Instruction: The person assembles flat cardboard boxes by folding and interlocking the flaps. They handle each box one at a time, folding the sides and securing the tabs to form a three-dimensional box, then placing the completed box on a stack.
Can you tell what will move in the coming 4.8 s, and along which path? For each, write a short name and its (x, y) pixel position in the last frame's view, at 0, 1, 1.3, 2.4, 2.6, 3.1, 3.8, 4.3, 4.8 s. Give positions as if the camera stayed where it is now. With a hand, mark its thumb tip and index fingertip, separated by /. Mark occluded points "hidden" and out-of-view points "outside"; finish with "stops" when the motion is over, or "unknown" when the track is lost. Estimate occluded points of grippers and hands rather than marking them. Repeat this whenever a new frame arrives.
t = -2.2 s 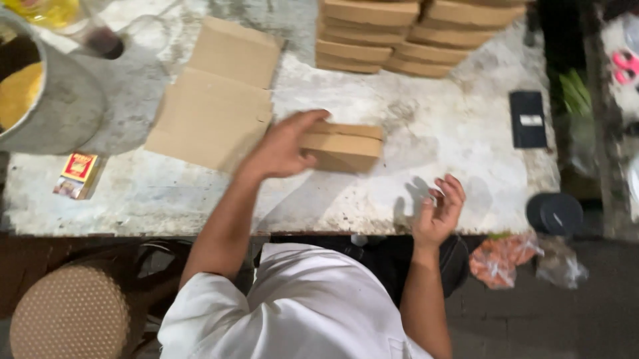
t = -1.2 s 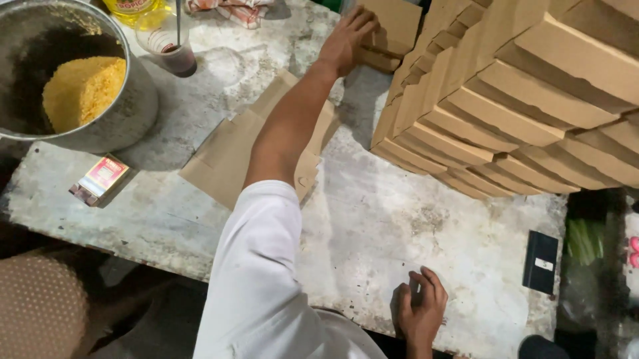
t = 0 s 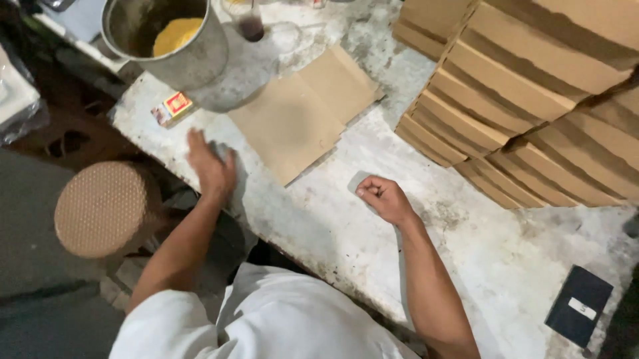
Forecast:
left hand: (228, 151)/(198, 131) (103, 25)/(92, 11) (101, 19)/(96, 6) (81, 0)/(89, 14) (110, 9)/(109, 4) (144, 109)/(127, 93) (291, 194)/(289, 164) (289, 196)/(283, 167) (284, 192)/(279, 170)
right hand: (360, 193)/(357, 193) (399, 175)/(398, 177) (393, 173)/(391, 174) (387, 171)/(385, 172) (387, 170)/(385, 172) (384, 168)/(381, 167) (342, 184)/(349, 188) (325, 191)/(327, 193) (327, 182)/(329, 186)

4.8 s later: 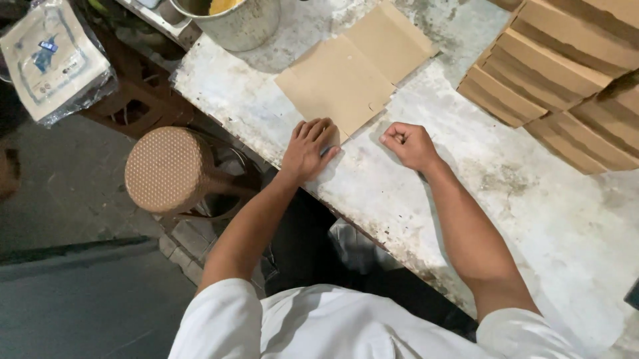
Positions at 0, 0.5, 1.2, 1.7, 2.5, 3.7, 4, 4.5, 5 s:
brown cardboard box blank: (352, 73) (352, 73) (336, 68) (360, 73) (343, 78) (344, 79) (360, 72) (374, 76) (379, 67)
left hand: (339, 149)/(335, 128) (340, 148)/(335, 126) (348, 129)/(342, 128) (374, 125)/(374, 129) (379, 132)/(376, 123) (379, 127)/(375, 120) (365, 128)/(364, 121) (349, 133)/(333, 113) (350, 128)/(347, 111)
right hand: (383, 140)/(385, 144) (382, 142)/(384, 145) (388, 123)/(389, 120) (399, 112)/(402, 102) (381, 131)/(392, 128) (377, 141)/(386, 132) (409, 117)/(418, 117) (428, 95)/(436, 94) (370, 147)/(371, 138)

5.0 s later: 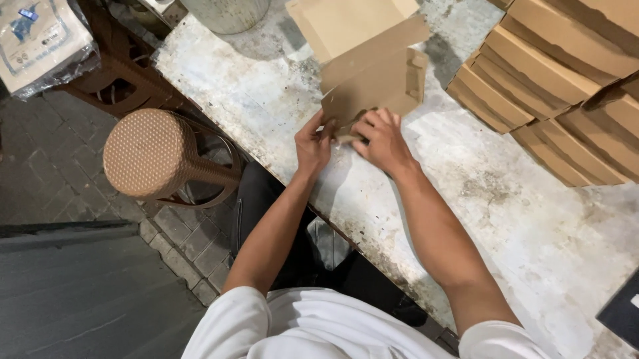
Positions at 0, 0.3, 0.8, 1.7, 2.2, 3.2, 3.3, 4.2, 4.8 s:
brown cardboard box blank: (367, 60) (365, 54) (361, 52) (371, 56) (357, 61) (359, 64) (359, 62) (342, 102) (357, 130)
left hand: (332, 121)/(330, 103) (331, 123)/(331, 105) (356, 120)/(343, 99) (361, 122)/(361, 117) (343, 128)/(337, 129) (414, 86)/(403, 78) (405, 83)/(401, 77) (391, 108)/(390, 107) (379, 111)/(377, 106)
right hand: (353, 143)/(354, 133) (365, 124)/(370, 124) (375, 120)/(372, 112) (366, 128)/(362, 116) (395, 101)/(391, 94) (395, 106)/(409, 90) (396, 106)/(410, 92) (396, 99)/(395, 108) (389, 106)/(388, 111)

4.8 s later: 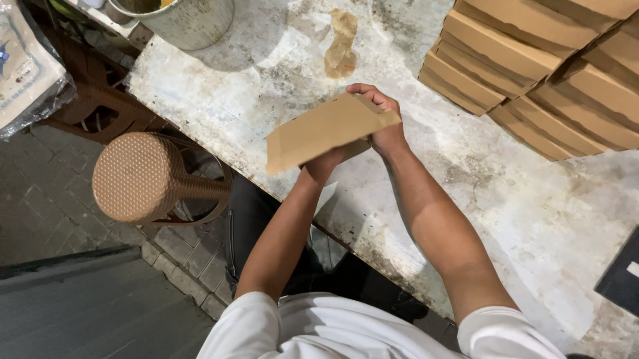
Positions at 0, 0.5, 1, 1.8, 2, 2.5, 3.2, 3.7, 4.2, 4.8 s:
brown cardboard box blank: (327, 132) (300, 111) (298, 109) (336, 90) (335, 98) (353, 76) (357, 83) (368, 85) stops
left hand: (347, 110)/(344, 105) (340, 105)/(337, 100) (341, 115)/(336, 112) (309, 112)/(296, 94) (317, 114)/(309, 94) (324, 114)/(330, 98) (331, 123)/(328, 124) (341, 114)/(340, 114) stops
right hand: (354, 104)/(355, 109) (349, 102)/(350, 87) (335, 110)/(336, 105) (363, 91)/(364, 92) (362, 96)/(367, 81) (348, 121)/(351, 129) (338, 102)/(349, 118) (356, 107)/(350, 102) (349, 111)/(353, 105) (345, 113)/(347, 107)

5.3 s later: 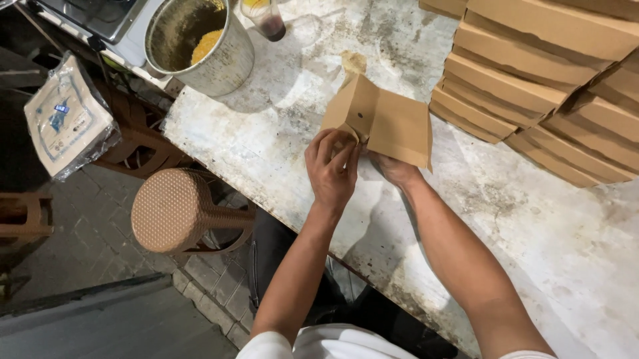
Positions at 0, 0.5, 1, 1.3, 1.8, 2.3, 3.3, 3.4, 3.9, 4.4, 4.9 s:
brown cardboard box blank: (377, 120) (377, 116) (367, 117) (383, 132) (397, 158) (321, 139) (344, 130) (339, 128) (317, 141) stops
left hand: (356, 142)/(357, 147) (357, 141)/(348, 127) (364, 146)/(359, 132) (370, 156)/(368, 147) (363, 162)/(366, 147) (307, 144)/(304, 144) (352, 138)/(334, 123) (366, 141)/(348, 129) (345, 144)/(347, 144) (345, 143)/(349, 143) (354, 146)/(356, 145)
right hand: (359, 147)/(358, 144) (366, 143)/(362, 141) (374, 147)/(372, 147) (376, 153)/(375, 150) (365, 150)/(367, 142) (392, 107)/(381, 101) (361, 137)/(385, 110) (361, 139)/(384, 117) (361, 140)/(360, 136) (366, 140)/(367, 138) (362, 144)/(365, 142)

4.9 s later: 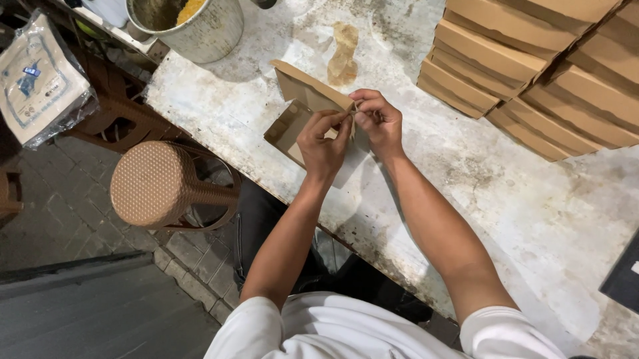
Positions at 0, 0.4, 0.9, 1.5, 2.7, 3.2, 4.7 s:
brown cardboard box blank: (308, 108) (307, 108) (307, 109) (297, 114) (313, 110) (323, 93) (354, 91)
left hand: (346, 114)/(349, 113) (345, 116)/(349, 118) (350, 119)/(352, 119) (335, 113)/(317, 108) (276, 108)/(282, 97) (337, 128)/(338, 110) (329, 122)/(331, 120)
right hand: (355, 113)/(358, 112) (351, 114)/(355, 113) (354, 114)/(358, 114) (343, 122)/(346, 113) (361, 102)/(367, 105) (333, 128)/(339, 119) (337, 128)/(342, 126)

